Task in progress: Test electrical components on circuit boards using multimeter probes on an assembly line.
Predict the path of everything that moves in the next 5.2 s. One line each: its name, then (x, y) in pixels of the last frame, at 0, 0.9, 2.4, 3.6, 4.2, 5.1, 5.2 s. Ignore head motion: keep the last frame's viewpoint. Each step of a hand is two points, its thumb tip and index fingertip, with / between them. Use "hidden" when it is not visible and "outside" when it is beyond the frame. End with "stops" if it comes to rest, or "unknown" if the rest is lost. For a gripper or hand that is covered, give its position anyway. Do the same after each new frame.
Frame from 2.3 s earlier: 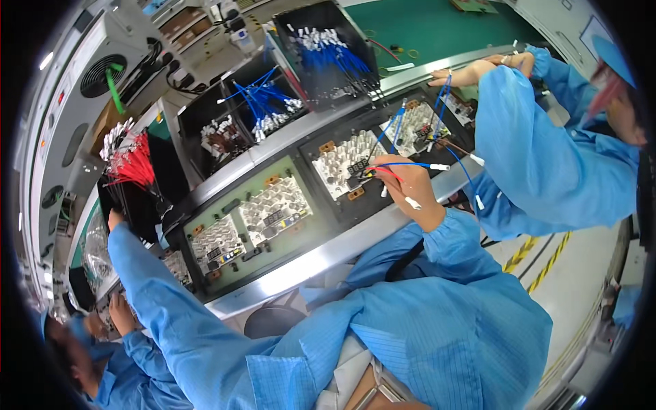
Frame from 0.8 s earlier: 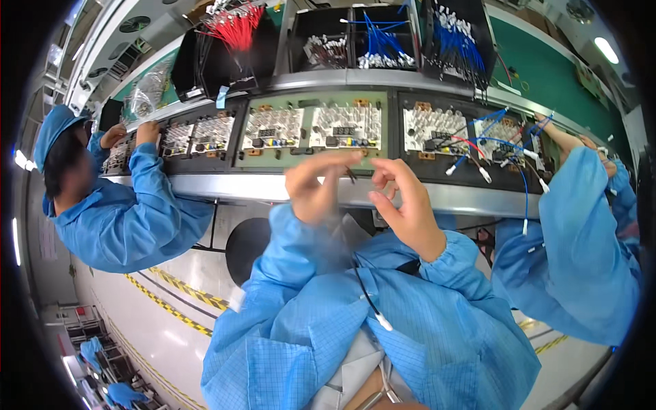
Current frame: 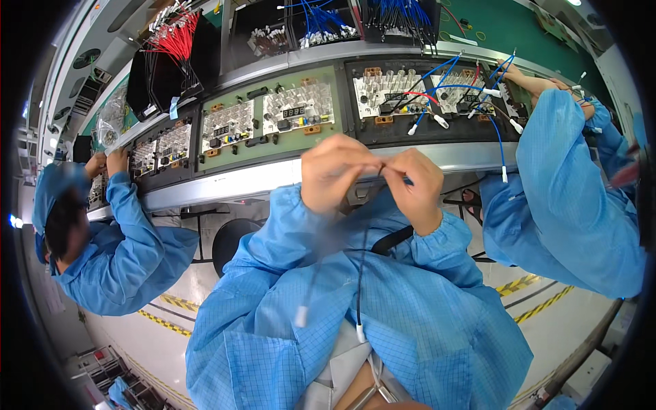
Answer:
black wire with white connector: (315, 261) (391, 157) (386, 169) (370, 157) stops
black wire with white connector: (363, 251) (502, 215) (498, 163) (504, 149) (494, 163) (473, 159) (473, 159)
left hand: (366, 163)/(377, 157) (368, 96)/(376, 89) (375, 127)/(386, 116) (407, 231)/(412, 228) (356, 239)/(369, 210) (153, 93)/(146, 91) (153, 94)/(148, 93)
right hand: (388, 163)/(390, 162) (451, 148)/(451, 148) (470, 111)/(464, 105) (465, 110)/(462, 101) (468, 148)/(477, 134) (448, 258)/(452, 258) (455, 252)/(461, 251)

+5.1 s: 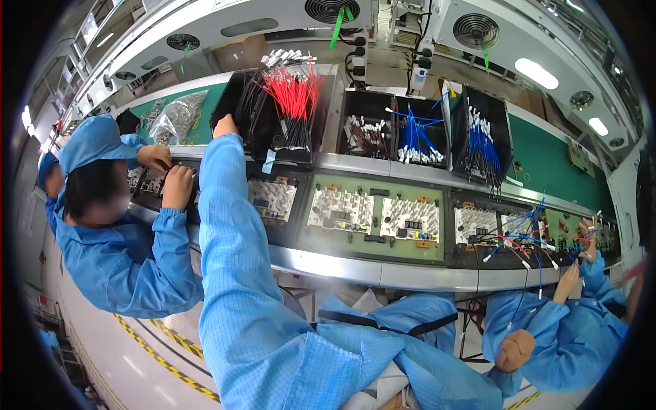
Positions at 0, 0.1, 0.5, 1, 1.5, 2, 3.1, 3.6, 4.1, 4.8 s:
black wire with white connector: hidden hidden hidden (196, 67) (282, 138) (460, 297) (313, 268) (303, 264) (312, 269) (314, 270)
black wire with white connector: hidden hidden hidden (200, 67) (304, 149) (469, 295) (507, 280) (501, 280) (453, 275) (429, 273)
left hand: (236, 125)/(229, 118) (236, 126)/(231, 121) (231, 118)/(229, 117) (200, 90)/(201, 90) (366, 208)/(367, 197) (387, 245)/(390, 242) (326, 219)/(324, 215) (328, 220)/(327, 217) (327, 224)/(330, 219) (269, 158)/(276, 146)
right hand: (498, 346)/(501, 346) (503, 342)/(508, 341) (511, 335)/(516, 333) (516, 327)/(522, 324) (463, 261)/(456, 241) (434, 261)/(431, 248) (479, 229)/(479, 222) (470, 227)/(467, 222) (418, 229)/(416, 225) (417, 231)/(416, 227)

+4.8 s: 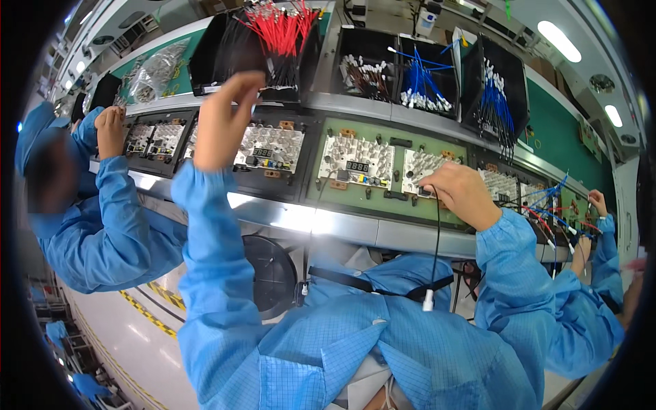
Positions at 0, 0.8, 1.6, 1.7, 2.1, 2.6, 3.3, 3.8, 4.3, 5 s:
black wire with white connector: (438, 236) (434, 248) (445, 248) stops
red wire with black end: hidden hidden (389, 87) (357, 90) (342, 125) (336, 149) (339, 172) (346, 157) (351, 149) (362, 140)
red wire with black end: hidden hidden (398, 84) (425, 90) (462, 147) (454, 147) (447, 158) (446, 163) (447, 160) (435, 181)
left hand: (256, 99)/(264, 84) (261, 66)/(258, 63) (384, 133)/(377, 125) (369, 136)/(364, 130) (338, 159)/(338, 155) (336, 168)/(334, 165) (332, 173)/(338, 165) (336, 173)/(341, 164) (323, 163)/(339, 157) (339, 87)/(344, 81)
right hand: (429, 188)/(427, 183) (446, 204)/(431, 190) (393, 120)/(391, 108) (407, 117)/(406, 111) (456, 165)/(455, 162) (457, 177)/(457, 175) (442, 182)/(440, 180) (437, 186)/(436, 181) (437, 184)/(437, 179) (434, 187)/(432, 184)

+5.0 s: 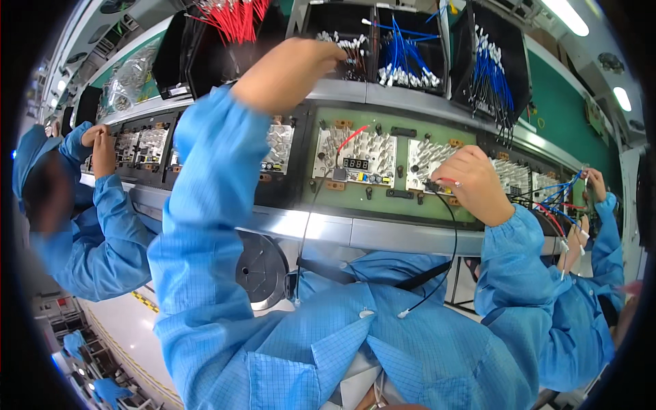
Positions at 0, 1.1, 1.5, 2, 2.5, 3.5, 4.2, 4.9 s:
brown wire with white connector: hidden hidden outside (423, 113) (322, 215) (339, 204) (331, 207) (350, 210)
brown wire with white connector: hidden hidden outside (572, 277) (562, 196) (526, 202) (488, 194) (465, 210)
left hand: (324, 68)/(331, 61) (326, 40)/(323, 42) (308, 1)/outside (391, 89)/(392, 82) (344, 180)/(351, 172) (341, 174)/(346, 168) (338, 174)/(343, 169) (316, 94)/(319, 92)
right hand: (443, 181)/(441, 178) (498, 215)/(498, 203) (527, 168)/(511, 141) (494, 131)/(481, 61) (523, 161)/(515, 160) (497, 181)/(491, 177) (462, 186)/(459, 180) (451, 192)/(450, 187)

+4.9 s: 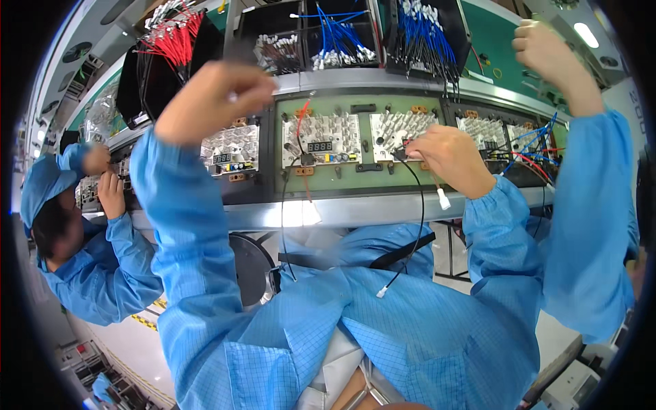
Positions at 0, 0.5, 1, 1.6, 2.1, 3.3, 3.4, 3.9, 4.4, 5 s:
two-branch blue wire: hidden hidden (335, 3) outside outside (310, 67) (309, 51) (301, 41) (344, 123) (327, 131)
two-branch blue wire: hidden hidden (347, 2) outside (596, 50) (565, 198) (579, 263) (576, 310) (513, 300) (532, 257)
left hand: (266, 93)/(270, 90) (325, 25)/(315, 21) (317, 10)/(314, 9) outside outside (269, 31)/(279, 30) (269, 44)/(282, 38) (276, 10)/(286, 14) (330, 139)/(335, 139) (321, 141)/(325, 135)
right hand: (416, 157)/(415, 153) (461, 130)/(443, 117) (478, 131)/(466, 121) (477, 67)/(467, 28) (560, 12)/(538, 2) (597, 233)/(528, 89) (590, 266)/(565, 156) (558, 253)/(556, 240) (527, 254)/(528, 223) (506, 231)/(493, 197)

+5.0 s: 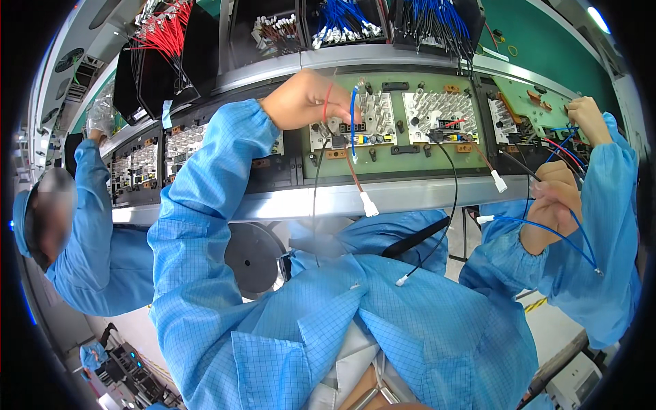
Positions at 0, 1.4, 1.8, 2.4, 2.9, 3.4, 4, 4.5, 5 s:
two-branch blue wire: (353, 113) (353, 108) (363, 106) (352, 106) (334, 114) (329, 119) stops
two-branch blue wire: (579, 246) (570, 217) (526, 136) (503, 125) (468, 128) (462, 129) stops
blue wire with black end: hidden hidden hidden hidden hidden hidden outside (531, 15) (511, 119)
left hand: (349, 122)/(353, 116) (348, 128)/(351, 119) (350, 128)/(353, 118) (342, 131)/(342, 122) (327, 113)/(343, 113) (408, 16)/(401, 6) (400, 12)/(394, 10) outside outside
right hand: (559, 219)/(541, 183) (540, 183)/(517, 169) (491, 120)/(481, 134) (465, 117)/(462, 129) (444, 125)/(442, 123) (447, 33)/(445, 31) (419, 17)/(422, 19) (520, 25)/(516, 25) (498, 121)/(490, 117)

